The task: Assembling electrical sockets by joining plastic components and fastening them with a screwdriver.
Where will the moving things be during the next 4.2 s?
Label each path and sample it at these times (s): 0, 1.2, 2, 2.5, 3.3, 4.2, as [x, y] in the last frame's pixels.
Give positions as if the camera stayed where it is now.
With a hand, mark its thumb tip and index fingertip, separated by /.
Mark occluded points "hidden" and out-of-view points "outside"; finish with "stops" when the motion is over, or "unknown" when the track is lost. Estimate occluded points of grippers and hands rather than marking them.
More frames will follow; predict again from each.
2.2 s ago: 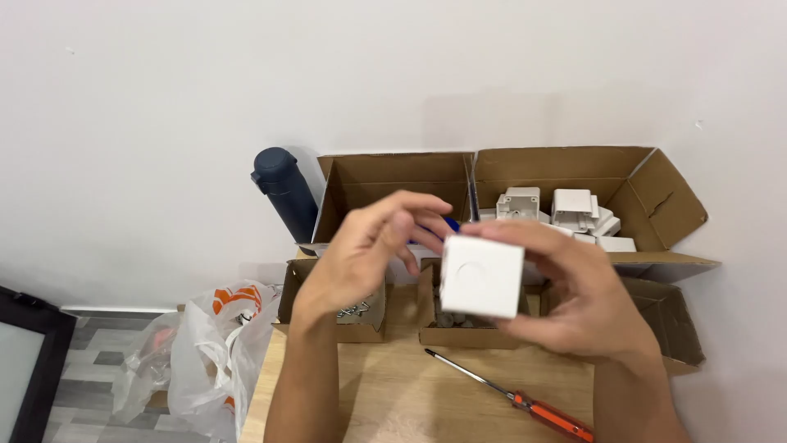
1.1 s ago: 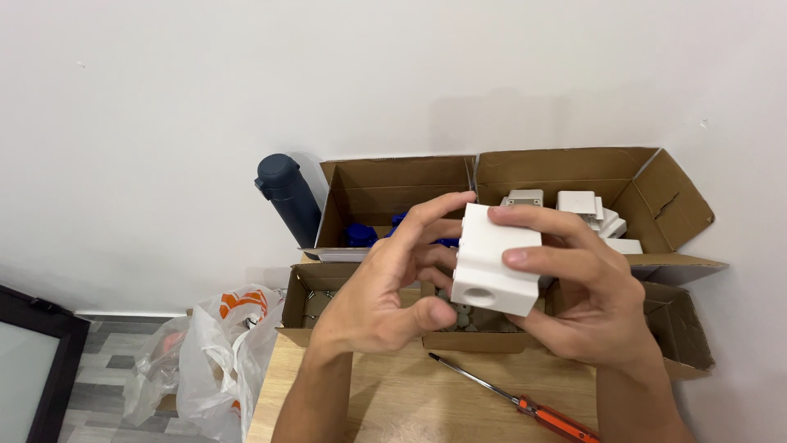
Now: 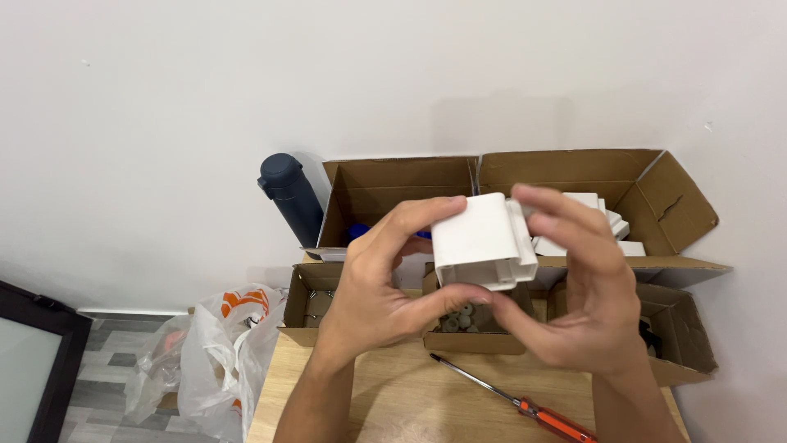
white plastic socket housing: [483, 242] [486, 276] [498, 249] [603, 208] [607, 235] [607, 235]
left hand: [486, 299]/[458, 205] [459, 314]/[465, 221] [457, 271]/[469, 223] [447, 249]/[473, 246] outside/[543, 237] outside
right hand: [487, 287]/[541, 219] [492, 305]/[523, 266] [519, 295]/[546, 248] [603, 231]/[625, 225] [557, 394]/[520, 226] outside

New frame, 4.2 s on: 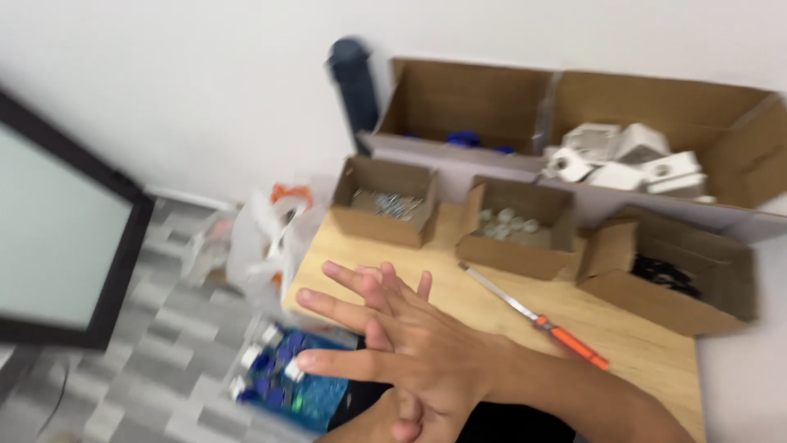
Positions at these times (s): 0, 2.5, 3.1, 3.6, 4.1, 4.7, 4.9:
white socket with blue cover: [296, 368] [296, 366] [174, 357] [394, 356] [385, 347] [383, 319] [370, 307]
left hand: [417, 395]/[416, 317] [326, 377]/[309, 377] [241, 344]/[213, 307] [436, 336]/[418, 291] [442, 342]/[433, 297] [442, 345]/[431, 297] [440, 344]/[427, 301]
right hand: [407, 434]/[308, 367] [307, 332]/[305, 309] [346, 389]/[333, 366] [447, 338]/[440, 319] [428, 324]/[427, 319] [421, 328]/[426, 311] [422, 328]/[415, 329]

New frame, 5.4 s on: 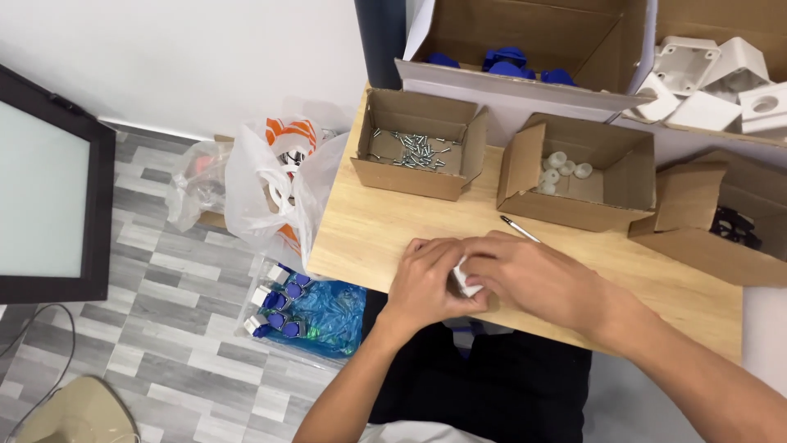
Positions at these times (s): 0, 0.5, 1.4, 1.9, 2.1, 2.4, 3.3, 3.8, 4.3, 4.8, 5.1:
white socket with blue cover: [466, 278] [472, 275] [468, 286] [471, 290] [475, 291] [487, 273] [487, 275] [485, 266] [472, 241] [470, 243] [468, 246]
orange-handled screwdriver: [529, 236] [529, 236] [529, 236] [529, 236] [529, 236] [529, 236] [529, 236] [529, 236] [595, 280] [593, 319] [589, 319]
translucent white threaded cap: hidden hidden hidden hidden hidden hidden [684, 196] [563, 182] stops
small silver screw: hidden hidden hidden hidden hidden hidden hidden hidden hidden [491, 260] [476, 270]
left hand: [487, 288]/[473, 252] [494, 290]/[487, 241] [486, 292]/[480, 257] [488, 296]/[484, 264] [495, 297]/[487, 259] [495, 294]/[491, 249] [493, 294]/[491, 253] [493, 281]/[491, 245] [485, 264]/[494, 232] [487, 265]/[494, 235] [483, 268]/[492, 239]
right hand: [471, 283]/[460, 282] [485, 283]/[485, 281] [471, 292]/[474, 281] [479, 294]/[475, 283] [492, 290]/[479, 286] [651, 226]/[642, 219] [702, 194]/[716, 179] [646, 265]/[653, 250] [600, 300]/[605, 282] [605, 342]/[614, 319] [602, 343]/[611, 320]

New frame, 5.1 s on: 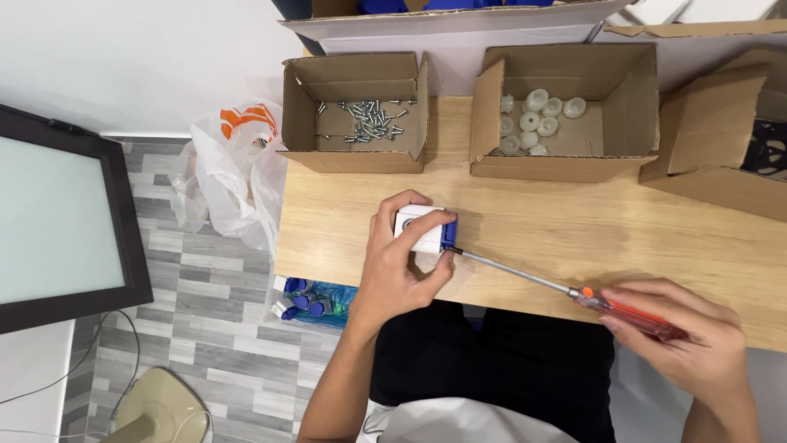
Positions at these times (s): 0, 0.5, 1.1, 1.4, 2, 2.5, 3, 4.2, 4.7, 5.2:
orange-handled screwdriver: [584, 295] [585, 291] [584, 283] [579, 290] [593, 278] [592, 281] [594, 285] [600, 280] stops
right hand: [603, 320]/[612, 292] [626, 309]/[606, 280] [614, 310]/[606, 287] [669, 250]/[633, 265] [639, 305]/[646, 279] [657, 269]/[628, 284] [637, 323]/[648, 292] [650, 302]/[649, 273] [630, 317]/[643, 270] [641, 310]/[648, 286]

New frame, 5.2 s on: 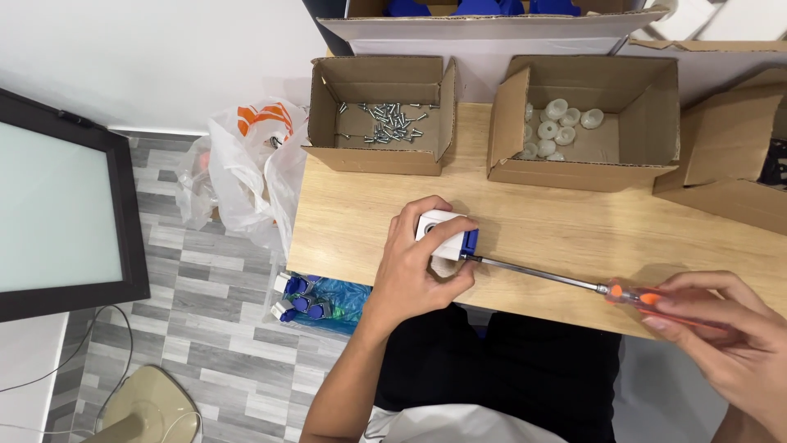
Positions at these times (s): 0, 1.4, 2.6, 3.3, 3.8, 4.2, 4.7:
orange-handled screwdriver: [612, 290] [616, 301] [567, 295] [568, 292] [605, 298] [613, 297] [611, 309]
small silver screw: [470, 257] [476, 257] [438, 221] hidden hidden [404, 133] [404, 133]
left hand: [469, 265]/[472, 225] [467, 263]/[475, 223] [437, 254]/[458, 204] [368, 204]/[388, 194] [382, 114]/[380, 88] [472, 223]/[460, 188] [501, 234]/[496, 205]
right hand: [653, 321]/[661, 297] [652, 341]/[668, 314] [613, 320]/[599, 296] [607, 326]/[604, 299] [650, 335]/[642, 305] [669, 332]/[661, 306] [664, 336]/[657, 312]

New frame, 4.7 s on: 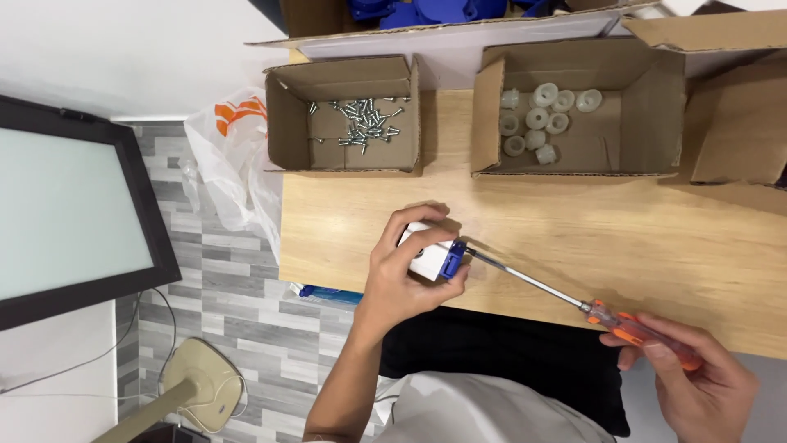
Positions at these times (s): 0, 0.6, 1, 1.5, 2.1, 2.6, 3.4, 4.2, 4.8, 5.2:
orange-handled screwdriver: [595, 311] [585, 316] [591, 313] [590, 311] [594, 311] [597, 304] [598, 307] [603, 309] [600, 308] [612, 309]
right hand: [646, 342]/[643, 315] [641, 341]/[619, 316] [621, 351]/[625, 344] [633, 339]/[624, 312] [652, 327]/[629, 314] [668, 344]/[653, 303] [682, 341]/[643, 297] [686, 332]/[652, 310] [685, 325]/[655, 303] [656, 350]/[672, 321]

